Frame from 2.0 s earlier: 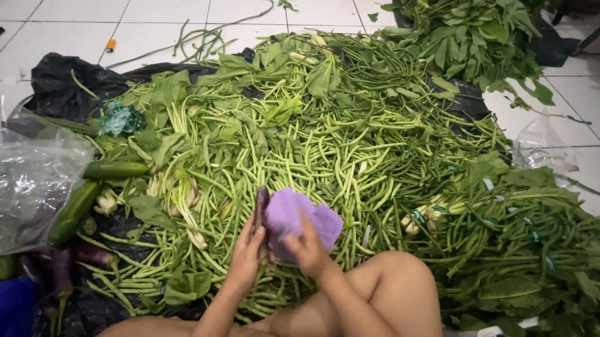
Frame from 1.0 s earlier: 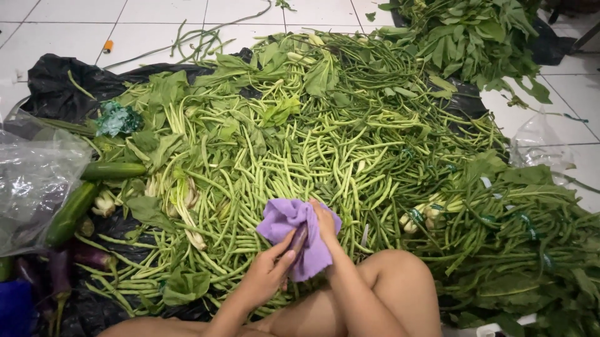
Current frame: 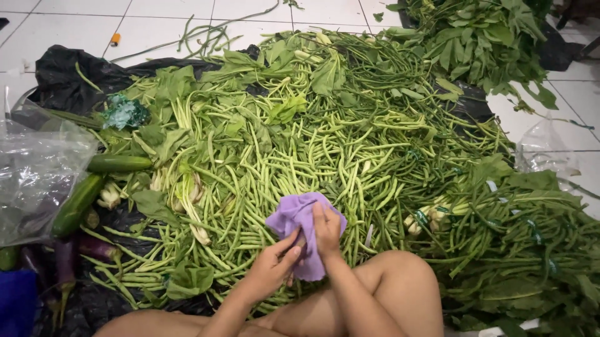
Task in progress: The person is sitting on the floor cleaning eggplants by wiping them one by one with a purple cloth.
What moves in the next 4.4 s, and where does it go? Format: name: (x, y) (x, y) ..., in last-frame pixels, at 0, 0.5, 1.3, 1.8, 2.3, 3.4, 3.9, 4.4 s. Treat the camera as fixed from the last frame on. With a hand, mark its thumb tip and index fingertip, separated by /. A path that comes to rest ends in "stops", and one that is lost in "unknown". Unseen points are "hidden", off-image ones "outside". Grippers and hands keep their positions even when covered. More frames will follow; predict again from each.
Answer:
small slender purple eggplant: (296, 243) (311, 239) (296, 244) (296, 224) (256, 203) (318, 227) (377, 226) outside
left hand: (298, 251)/(303, 233) (305, 257)/(310, 230) (296, 252)/(300, 232) (291, 243)/(292, 215) (254, 216)/(248, 189) (295, 242)/(301, 226) (304, 256)/(312, 248) (295, 246)/(303, 239)
right hand: (316, 208)/(307, 219) (333, 199)/(320, 207) (309, 208)/(305, 223) (294, 210)/(293, 219) (280, 292)/(276, 274) (313, 216)/(303, 221) (353, 232)/(356, 213) outside/(533, 319)

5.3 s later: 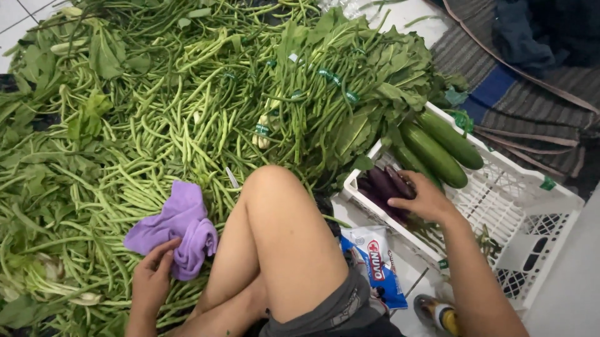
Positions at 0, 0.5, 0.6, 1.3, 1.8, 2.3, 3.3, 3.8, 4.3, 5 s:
purple cloth: (176, 230) (176, 230) (176, 230) (176, 230) (176, 230) (168, 233) (188, 214) (177, 215) (170, 227) (154, 231)
small slender purple eggplant: (399, 185) (400, 180) (396, 178) (397, 170) (402, 175) (408, 180) stops
left hand: (170, 255)/(178, 245) (171, 255)/(178, 244) (171, 254)/(178, 243) (169, 256)/(177, 246) (175, 246)/(184, 237) (146, 245)/(149, 258) (122, 282)/(119, 261) (144, 264)/(131, 245) (127, 262)/(122, 263) (105, 272)/(87, 257)
right hand: (391, 205)/(401, 175) (400, 201)/(405, 169) (395, 204)/(404, 167) (406, 184)/(408, 166) (364, 163)/(363, 159) (166, 256)/(158, 246) (162, 190)/(159, 196) (147, 304)/(121, 258) (133, 271)/(111, 250) (120, 238)/(121, 235)

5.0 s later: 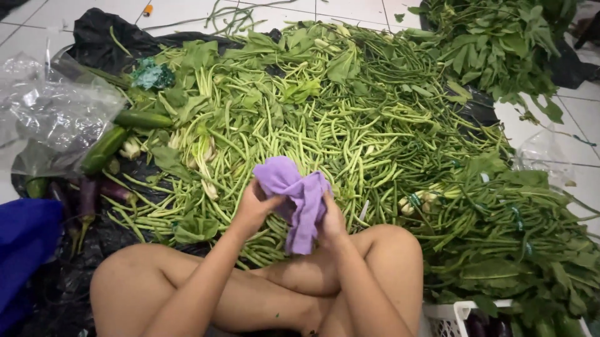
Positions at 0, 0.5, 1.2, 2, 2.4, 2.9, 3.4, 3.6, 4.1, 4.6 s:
purple cloth: (294, 195) (291, 197) (293, 202) (299, 234) (331, 224) (312, 233) (315, 231) (314, 229) (309, 229) (309, 232)
purple eggplant with brown scars: (88, 198) (88, 198) (88, 198) (88, 198) (88, 198) (88, 198) (94, 174) (97, 178) (94, 175) (112, 145)
green cucumber: (104, 150) (104, 150) (104, 150) (104, 150) (104, 150) (104, 150) (104, 150) (104, 150) (104, 150) (122, 123)
left hand: (286, 197)/(274, 177) (268, 186)/(265, 178) (274, 191)/(281, 188) (279, 211)/(281, 199) (299, 257)/(307, 243) (189, 175)/(199, 145) (114, 177)/(92, 176) (127, 183)/(94, 182) (123, 178)/(92, 179) (122, 158)/(107, 152)
right hand: (323, 188)/(313, 185) (330, 179)/(320, 181) (308, 188)/(307, 190) (333, 212)/(327, 205) (352, 194)/(351, 184) (326, 201)/(329, 182) (321, 200)/(319, 189) (317, 201)/(314, 188) (311, 199)/(308, 188) (311, 198)/(308, 187)

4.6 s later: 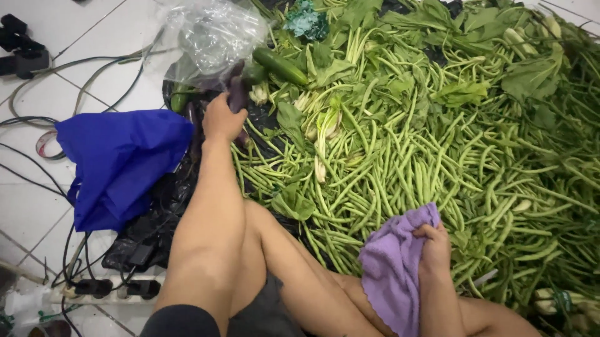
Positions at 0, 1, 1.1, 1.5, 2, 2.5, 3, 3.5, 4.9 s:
purple cloth: (396, 264) (397, 267) (399, 265) (400, 256) (398, 260) (410, 265) (411, 260) (393, 263) (392, 265)
purple eggplant with brown scars: (237, 97) (347, 145) (369, 133) (342, 161) (392, 200) (422, 227) (412, 245) (418, 252) (432, 273)
green cucumber: (252, 75) (261, 129) stops
left hand: (241, 112)/(231, 101) (332, 157)/(329, 141) (348, 151)/(349, 126) (362, 242)/(366, 171) (378, 191)/(386, 211) (401, 219)/(408, 221) (403, 219)/(413, 233) (417, 229)/(412, 228) (104, 214)/(107, 221)
right hand: (419, 234)/(421, 220) (423, 230)/(433, 205) (425, 230)/(436, 207) (447, 228)/(451, 204) (432, 228)/(427, 221) (428, 221)/(428, 196) (413, 229)/(403, 205) (439, 202)/(426, 207) (447, 222)/(437, 219)

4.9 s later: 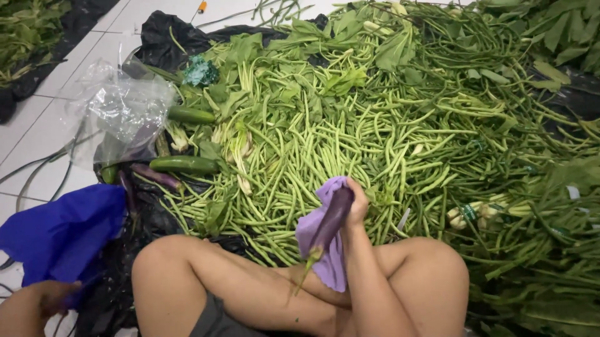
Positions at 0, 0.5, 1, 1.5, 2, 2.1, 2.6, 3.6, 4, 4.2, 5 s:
purple cloth: (324, 234) (323, 236) (335, 224) (337, 232) (321, 233) (318, 229) (310, 235) (316, 238) (335, 234) (325, 237) (318, 207)
purple eggplant with brown scars: (332, 219) (326, 203) (327, 193) (333, 206) (325, 205) (314, 205) (298, 205) (306, 192) (336, 233) (313, 191) (310, 173)
left hand: (61, 289)/(68, 296) (271, 214)/(277, 201) (309, 195)/(319, 207) (321, 200)/(333, 213) (318, 198)/(330, 207) (310, 194)/(321, 194) (290, 192)/(302, 200) (285, 183)/(311, 186) (328, 207)/(345, 207) (310, 184)/(322, 182) (291, 173)/(319, 176)
right hand: (352, 181)/(344, 182) (358, 184)/(348, 184) (365, 177)/(342, 172) (361, 180)/(349, 188) (335, 181)/(333, 170) (320, 186)/(319, 165) (312, 202)/(315, 178) (317, 232)/(309, 210) (346, 205)/(352, 178) (306, 229)/(310, 192) (298, 202)/(298, 188)

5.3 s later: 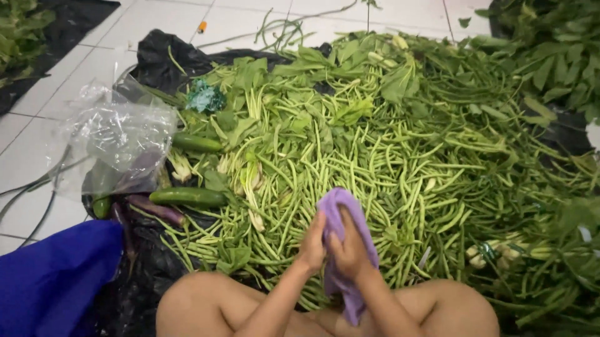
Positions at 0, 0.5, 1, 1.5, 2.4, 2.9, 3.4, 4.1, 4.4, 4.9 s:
purple cloth: (349, 245) (338, 245) (340, 243) (340, 243) (346, 243) (338, 245) (364, 259) (345, 243) (347, 243) (351, 245)
purple eggplant with brown scars: (328, 229) (313, 209) (314, 203) (313, 205) (327, 232) (319, 213) (354, 242) (337, 226) (343, 228) (343, 233)
left hand: (319, 214)/(340, 218) (310, 206)/(315, 202) (308, 206)/(320, 200) (306, 211)/(320, 206) (316, 224)/(334, 227) (309, 218)/(329, 217) (348, 258)/(353, 239) (336, 230)/(332, 217) (344, 231)/(344, 211) (339, 229)/(344, 214)
right hand: (329, 230)/(333, 202) (311, 231)/(309, 212) (316, 238)/(320, 209) (322, 242)/(317, 214) (334, 226)/(325, 206) (321, 234)/(316, 203) (380, 200)/(362, 209) (345, 209)/(353, 200) (361, 202)/(361, 199) (374, 202)/(364, 201)

